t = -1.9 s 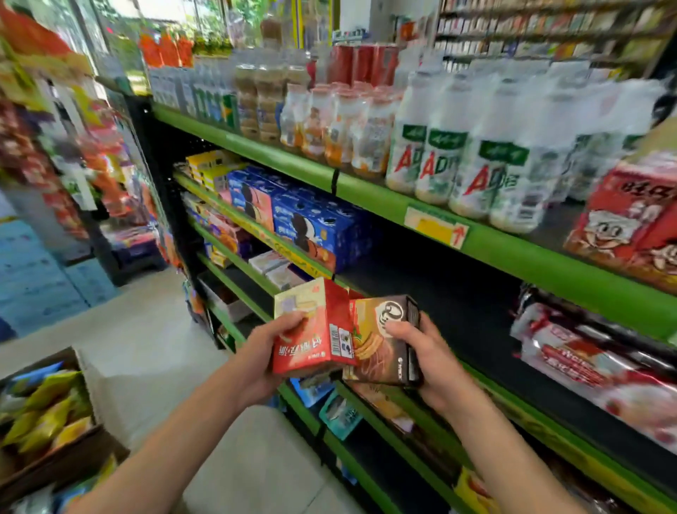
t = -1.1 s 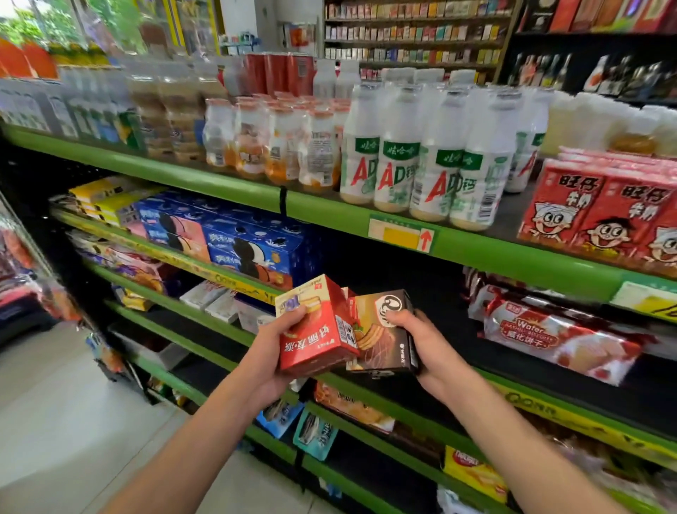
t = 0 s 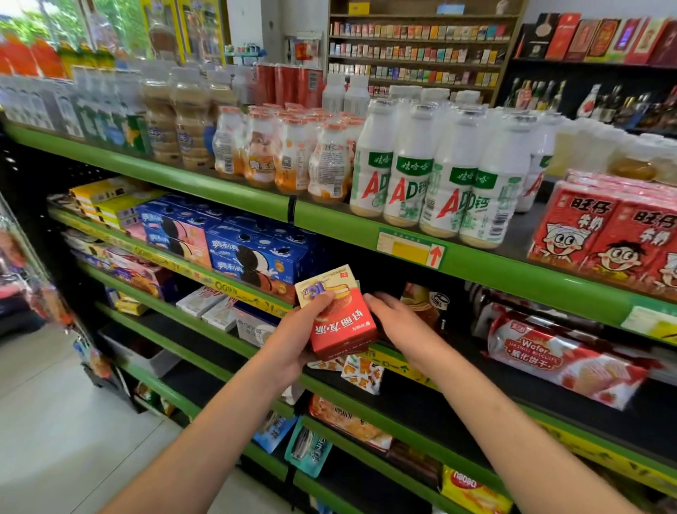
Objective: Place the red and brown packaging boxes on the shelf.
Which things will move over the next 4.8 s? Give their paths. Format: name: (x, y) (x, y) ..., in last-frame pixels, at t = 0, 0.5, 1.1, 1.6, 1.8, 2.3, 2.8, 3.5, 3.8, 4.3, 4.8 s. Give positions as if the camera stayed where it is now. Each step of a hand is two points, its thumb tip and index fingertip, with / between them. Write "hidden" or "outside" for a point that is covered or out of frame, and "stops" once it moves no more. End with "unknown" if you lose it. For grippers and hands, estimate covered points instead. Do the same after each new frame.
red choco pie box: (335, 309) (307, 316) (295, 304) (312, 316) (313, 318) (312, 325) (324, 315) (330, 292) stops
red choco pie box: (358, 297) (350, 306) (362, 350) (372, 352) (373, 351) (373, 347) (379, 334) (386, 307) (392, 312) (385, 308) (386, 307)
left hand: (335, 295)/(334, 306) (297, 300)/(309, 312) (297, 327)/(301, 315) (340, 364)/(340, 354) (345, 368)/(340, 348) (341, 374)/(333, 346) (351, 353)/(342, 332) (361, 329)/(345, 304) (362, 333)/(337, 301) (361, 330)/(341, 304) (360, 328)/(344, 304)
right hand: (359, 292)/(364, 292) (355, 300)/(366, 285) (360, 309)/(359, 281) (356, 307)/(363, 275) (357, 308)/(364, 282) (402, 275)/(390, 278) (437, 346)/(436, 311) (413, 347)/(410, 341) (410, 351)/(409, 341) (408, 354)/(407, 346) (404, 323)/(407, 305)

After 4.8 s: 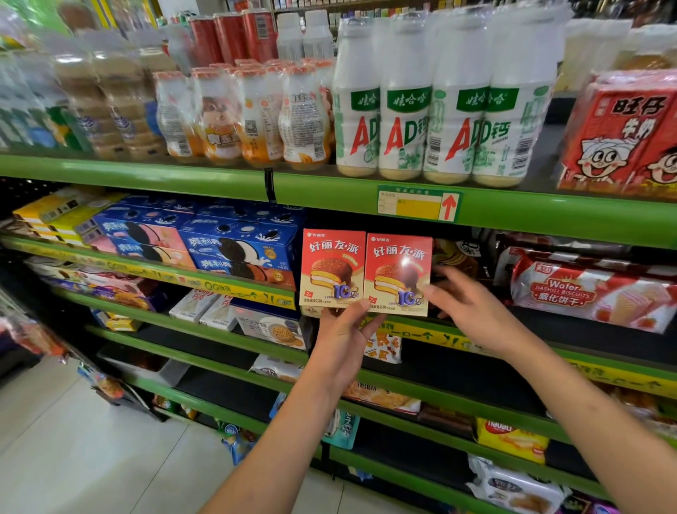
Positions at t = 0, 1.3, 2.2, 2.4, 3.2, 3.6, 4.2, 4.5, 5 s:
red choco pie box: (333, 269) (336, 285) (345, 315) (347, 314) (335, 288) (314, 291) (337, 292) (325, 292) (328, 262)
red choco pie box: (398, 274) (418, 285) (426, 297) (427, 294) (397, 275) (420, 286) (415, 300) (417, 293) (401, 262)
left hand: (375, 304)/(350, 280) (328, 298)/(330, 282) (346, 362)/(333, 310) (351, 361)/(331, 305) (357, 326)/(307, 292) (344, 324)/(285, 300) (364, 331)/(309, 296) (333, 330)/(305, 298) (335, 299)/(326, 281)
right hand: (423, 289)/(419, 268) (422, 305)/(426, 268) (439, 334)/(428, 271) (439, 333)/(430, 270) (362, 312)/(410, 266) (442, 302)/(410, 296) (439, 307)/(411, 302) (434, 315)/(422, 284) (409, 286)/(425, 225)

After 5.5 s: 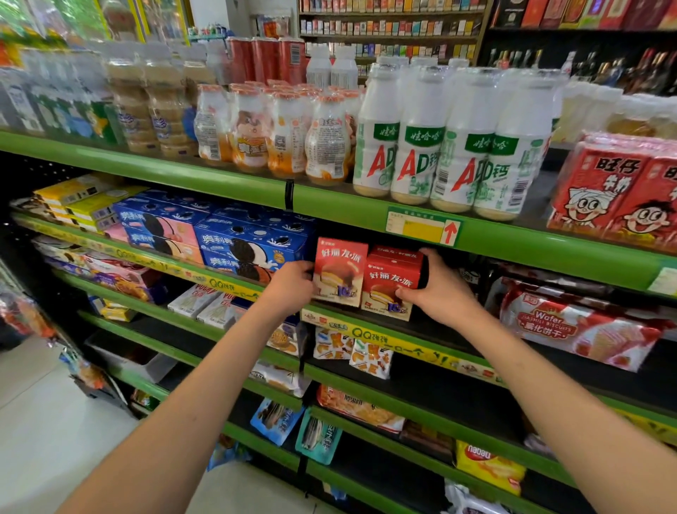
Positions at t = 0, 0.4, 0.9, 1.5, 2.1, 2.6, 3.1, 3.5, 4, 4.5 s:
red choco pie box: (340, 271) (351, 276) (351, 269) (341, 259) (336, 261) (350, 243) (358, 225) (360, 223) (354, 227) (355, 236)
red choco pie box: (391, 283) (388, 283) (398, 279) (392, 272) (389, 273) (392, 254) (396, 235) (400, 233) (393, 236) (389, 242)
brown Q cake box: (458, 287) (458, 287) (458, 287) (458, 287) (458, 287) (458, 287) (458, 287) (458, 287) (458, 287) (434, 298)
left hand: (313, 287)/(319, 270) (336, 259)/(343, 250) (356, 268)/(358, 240) (365, 309)/(354, 278) (358, 281)/(345, 287) (374, 256)/(370, 259) (378, 241)/(373, 234) (381, 239)/(382, 237) (381, 261)/(378, 251) (413, 265)/(406, 278)
right hand: (393, 292)/(414, 251) (392, 293)/(402, 247) (403, 288)/(414, 247) (397, 279)/(408, 239) (399, 278)/(401, 237) (399, 251)/(406, 223) (399, 239)/(410, 208) (399, 238)/(412, 219) (401, 242)/(407, 229) (417, 264)/(416, 250)

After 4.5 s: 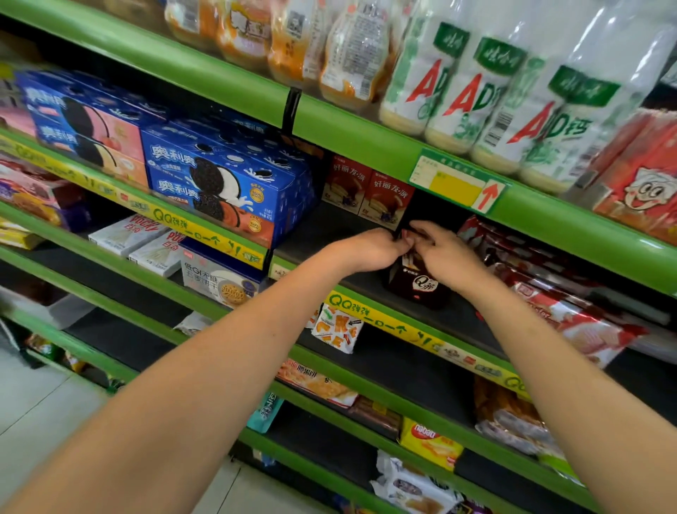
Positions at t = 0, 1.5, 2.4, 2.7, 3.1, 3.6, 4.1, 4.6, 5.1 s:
brown Q cake box: (419, 276) (361, 259) (397, 258) (412, 261) (406, 258) (396, 256) (378, 258) (369, 248) (406, 250)
left hand: (412, 234)/(395, 249) (357, 257)/(350, 258) (381, 250)/(377, 236) (391, 256)/(388, 255) (379, 246)/(383, 249) (375, 224)/(370, 246) (379, 231)/(372, 231) (361, 219)/(348, 223) (381, 236)/(369, 212)
right hand: (413, 235)/(412, 220) (405, 270)/(404, 258) (430, 269)/(439, 251) (436, 274)/(446, 260) (440, 263)/(439, 258) (440, 256)/(443, 245) (430, 284)/(430, 276) (429, 266)/(428, 265) (433, 242)/(452, 217)

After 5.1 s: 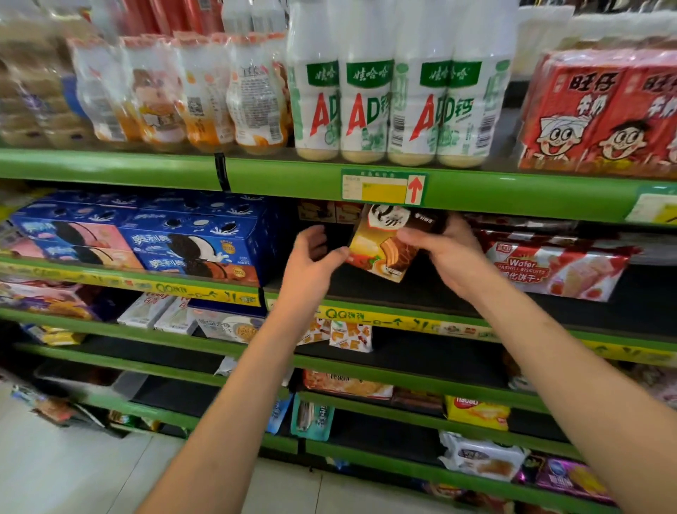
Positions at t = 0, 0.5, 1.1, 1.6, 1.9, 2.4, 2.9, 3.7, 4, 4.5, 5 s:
brown Q cake box: (389, 241) (388, 258) (388, 259) (388, 259) (388, 259) (397, 253) (406, 220) (397, 202) (392, 206) hidden hidden
left hand: (346, 247)/(330, 228) (355, 255)/(358, 245) (355, 257)/(357, 248) (356, 256)/(358, 248) (356, 256)/(358, 248) (371, 264)/(362, 238) (385, 232)/(385, 232) (370, 230)/(376, 226) (363, 232)/(369, 225) outside outside
right hand: (392, 239)/(407, 206) (392, 292)/(401, 243) (411, 288)/(397, 248) (415, 284)/(401, 247) (411, 286)/(400, 249) (403, 271)/(416, 243) (412, 238)/(419, 230) (391, 232)/(398, 213) (380, 241)/(376, 227) (196, 410)/(180, 400) outside

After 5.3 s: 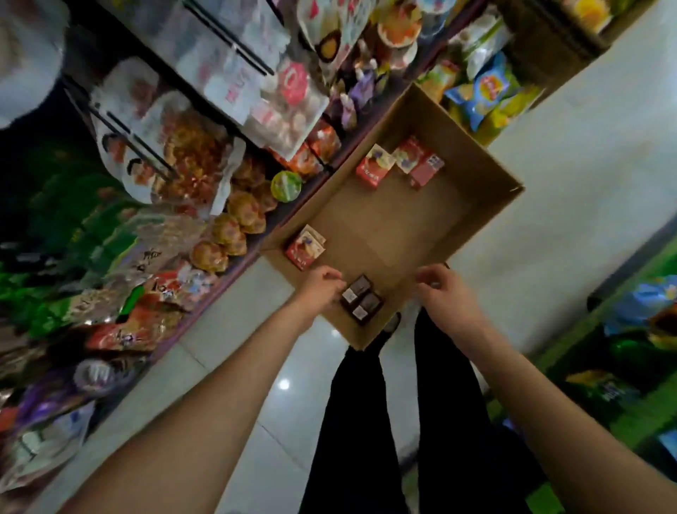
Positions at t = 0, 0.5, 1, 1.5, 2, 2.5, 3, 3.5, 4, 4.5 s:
red choco pie box: (303, 250) (310, 248) (321, 267) (337, 283) (331, 277) (341, 266) (433, 221) hidden hidden hidden
red choco pie box: (314, 236) (317, 234) (335, 251) (350, 265) (345, 260) (356, 249) (479, 184) hidden hidden hidden
brown Q cake box: (355, 290) (355, 290) (354, 289) (357, 295) (347, 295) (358, 288) (440, 268) hidden hidden hidden
brown Q cake box: (367, 307) (367, 307) (366, 306) (368, 311) (360, 309) (373, 301) (455, 297) hidden hidden hidden
left hand: (342, 285)/(344, 278) (311, 243)/(303, 242) (333, 246)/(334, 257) (342, 257)/(345, 272) (337, 254)/(340, 267) (346, 244)/(349, 256) (458, 176)/(466, 179) unknown
right hand: (410, 280)/(408, 276) (368, 259)/(366, 261) (360, 267)/(361, 278) (356, 273)/(356, 287) (347, 269)/(349, 286) (353, 268)/(357, 277) (454, 222)/(472, 224) unknown

